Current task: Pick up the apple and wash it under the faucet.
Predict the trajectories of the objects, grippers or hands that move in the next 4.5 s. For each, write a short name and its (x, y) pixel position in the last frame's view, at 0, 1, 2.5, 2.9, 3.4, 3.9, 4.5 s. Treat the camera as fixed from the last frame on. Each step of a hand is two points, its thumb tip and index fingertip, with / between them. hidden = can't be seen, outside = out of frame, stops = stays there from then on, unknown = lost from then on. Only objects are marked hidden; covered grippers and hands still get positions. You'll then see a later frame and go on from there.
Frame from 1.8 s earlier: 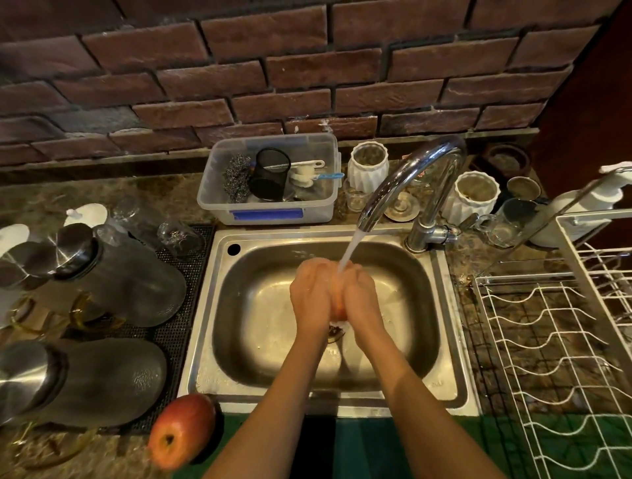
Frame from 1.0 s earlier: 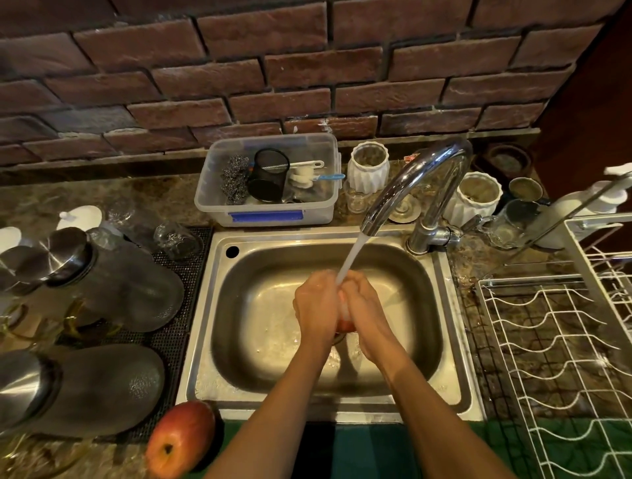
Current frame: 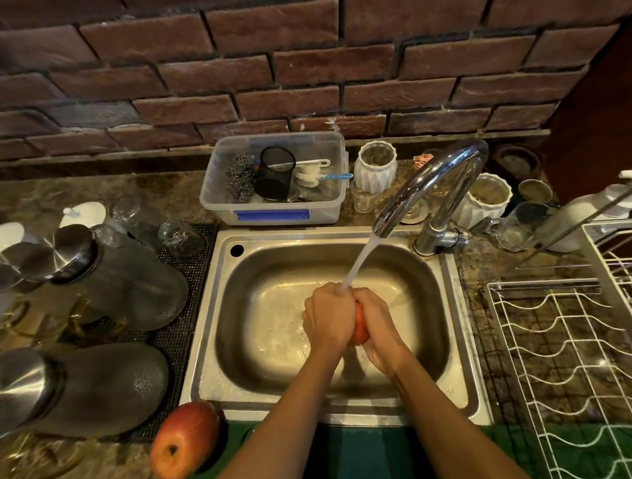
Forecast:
orange-yellow apple: (355, 322) (348, 322) (349, 315) (342, 315) (337, 306) (335, 315) (340, 323)
left hand: (341, 282)/(348, 293) (327, 284)/(342, 298) (335, 284)/(347, 286) (326, 284)/(341, 291) (352, 296)/(333, 277) (331, 292)/(325, 286) (332, 299)/(330, 297)
right hand: (353, 291)/(337, 290) (343, 288)/(329, 295) (346, 281)/(333, 289) (343, 292)/(334, 290) (359, 286)/(343, 294) (382, 346)/(385, 323) (426, 419)/(429, 396)

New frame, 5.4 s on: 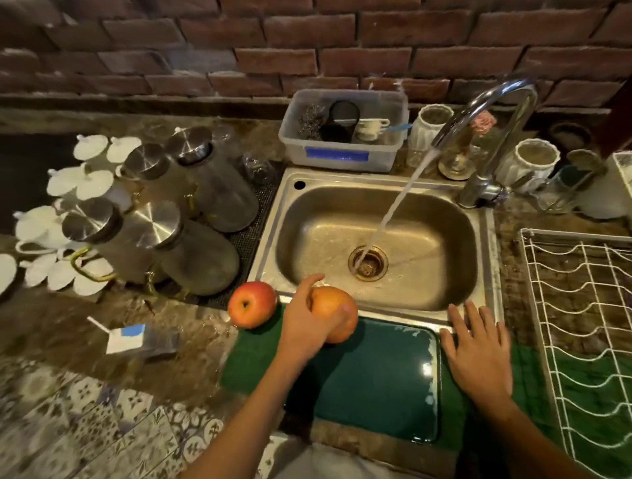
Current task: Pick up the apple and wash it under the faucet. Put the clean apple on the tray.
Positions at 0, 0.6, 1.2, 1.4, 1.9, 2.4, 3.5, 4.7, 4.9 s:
orange-yellow apple: (332, 314) (323, 363) (316, 366) stops
red apple: (253, 304) (253, 304) (253, 304) (255, 297) (349, 240) (410, 207) (391, 226) (396, 235) (397, 231)
left hand: (347, 306)/(326, 274) (344, 387)/(328, 333) (287, 315)/(260, 276) (277, 319)/(262, 285) (364, 255)/(362, 228) (425, 205)/(417, 197) (384, 201)/(395, 210) (397, 205)/(398, 212) (408, 215)/(404, 214)
right hand: (447, 331)/(455, 312) (446, 328)/(456, 307) (444, 325)/(452, 307) (445, 324)/(452, 305) (441, 330)/(451, 308) (415, 193)/(402, 190) (394, 204)/(388, 202) (391, 211)/(377, 219) (398, 212)/(380, 222)

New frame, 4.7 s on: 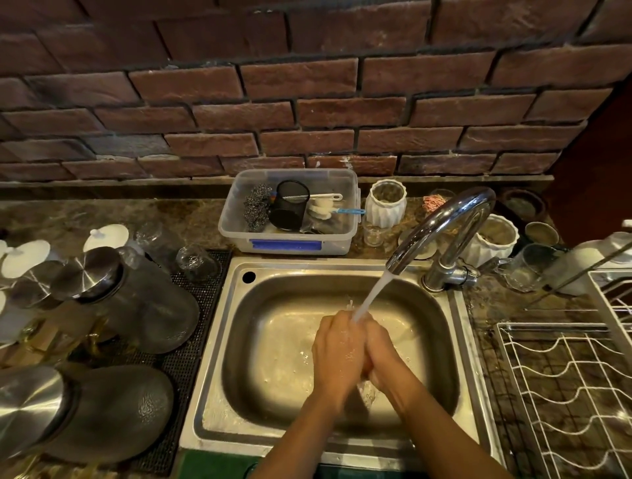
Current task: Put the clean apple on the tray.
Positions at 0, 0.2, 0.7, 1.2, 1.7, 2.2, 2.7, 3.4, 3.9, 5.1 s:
red apple: (361, 351) (363, 345) (356, 351) (355, 341) (354, 337) (344, 341) (343, 346) (341, 428) outside outside
left hand: (359, 314)/(362, 317) (373, 324)/(369, 318) (338, 313)/(354, 320) (343, 301)/(356, 302) (362, 324)/(352, 303) (342, 312)/(348, 311) (333, 317)/(335, 316) (335, 390)/(341, 391) outside (334, 460)/(322, 407)
right hand: (353, 314)/(339, 325) (361, 315)/(343, 327) (346, 314)/(339, 316) (346, 305)/(339, 307) (361, 307)/(341, 323) (359, 322)/(352, 311) (435, 470)/(435, 435) outside/(455, 452) outside/(457, 458) outside/(459, 458)

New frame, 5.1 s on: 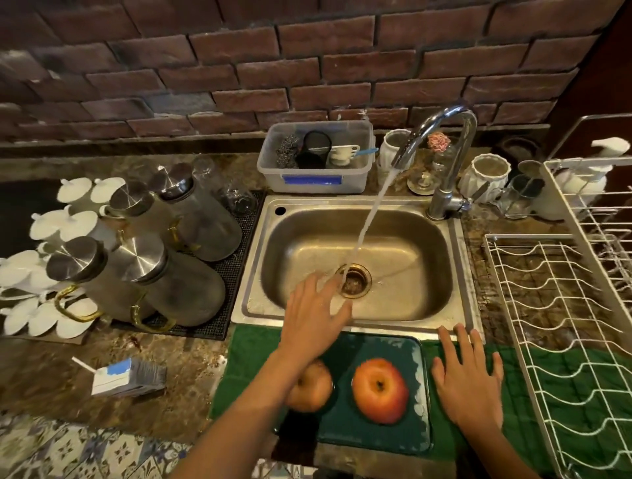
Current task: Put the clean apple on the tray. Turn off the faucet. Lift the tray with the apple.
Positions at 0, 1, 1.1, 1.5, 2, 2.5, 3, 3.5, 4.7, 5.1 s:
orange-yellow apple: (308, 385) (308, 385) (308, 385) (308, 385) (308, 385) (308, 385) (308, 385) (308, 385) (301, 303) (299, 206)
red apple: (380, 390) (380, 390) (380, 390) (380, 390) (380, 390) (380, 390) (380, 390) (380, 390) (386, 305) (418, 206)
dark green tray: (354, 393) (354, 393) (354, 393) (354, 393) (354, 393) (354, 393) (354, 393) (354, 393) (353, 305) (367, 222)
left hand: (348, 303)/(340, 275) (314, 314)/(304, 316) (315, 314)/(304, 317) (314, 314)/(305, 316) (312, 314)/(304, 317) (312, 313)/(306, 317) (293, 311)/(291, 305) (288, 357)/(264, 348) (289, 290)/(275, 300) (288, 175)/(269, 200)
right hand: (440, 360)/(446, 332) (437, 328)/(441, 318) (442, 284)/(444, 273) (473, 179)/(459, 184) (484, 183)/(470, 187) (465, 186)/(471, 183) (430, 275)/(432, 268) (394, 368)/(407, 363) (396, 289)/(423, 299) (438, 172)/(464, 200)

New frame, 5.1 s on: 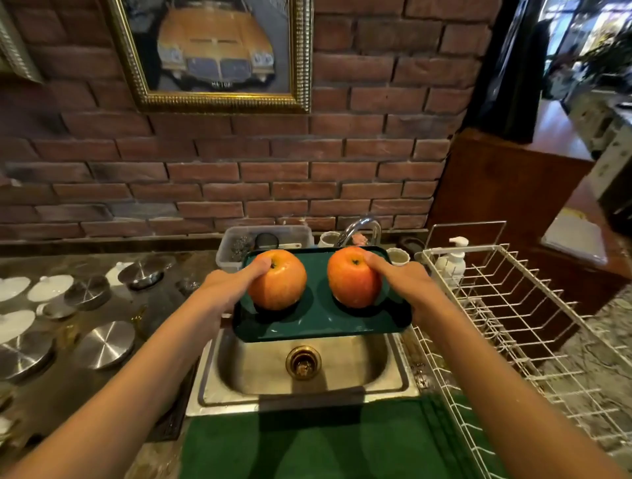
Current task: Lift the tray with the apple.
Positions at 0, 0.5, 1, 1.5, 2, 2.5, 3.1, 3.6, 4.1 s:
orange-yellow apple: (275, 279) (353, 233) (448, 226) (467, 236) (472, 251) (474, 262) (485, 267) stops
red apple: (354, 277) (424, 228) (505, 219) (522, 235) (527, 248) (527, 261) (540, 265) (542, 268) (555, 268)
dark green tray: (320, 294) (395, 248) (484, 238) (500, 249) (507, 263) (508, 276) (520, 281) (522, 285) (528, 285)
left hand: (270, 257)/(248, 279) (351, 211)/(312, 234) (455, 199)/(399, 226) (473, 214)/(422, 234) (477, 228)/(424, 248) (479, 240)/(430, 264) (490, 245)/(441, 274) (491, 249)/(442, 275) (490, 247)/(436, 275)
right hand: (363, 253)/(382, 272) (441, 200)/(449, 215) (524, 192)/(520, 210) (538, 212)/(535, 232) (545, 224)/(540, 244) (545, 237)/(540, 257) (553, 242)/(553, 267) (557, 246)/(554, 271) (579, 245)/(564, 277)

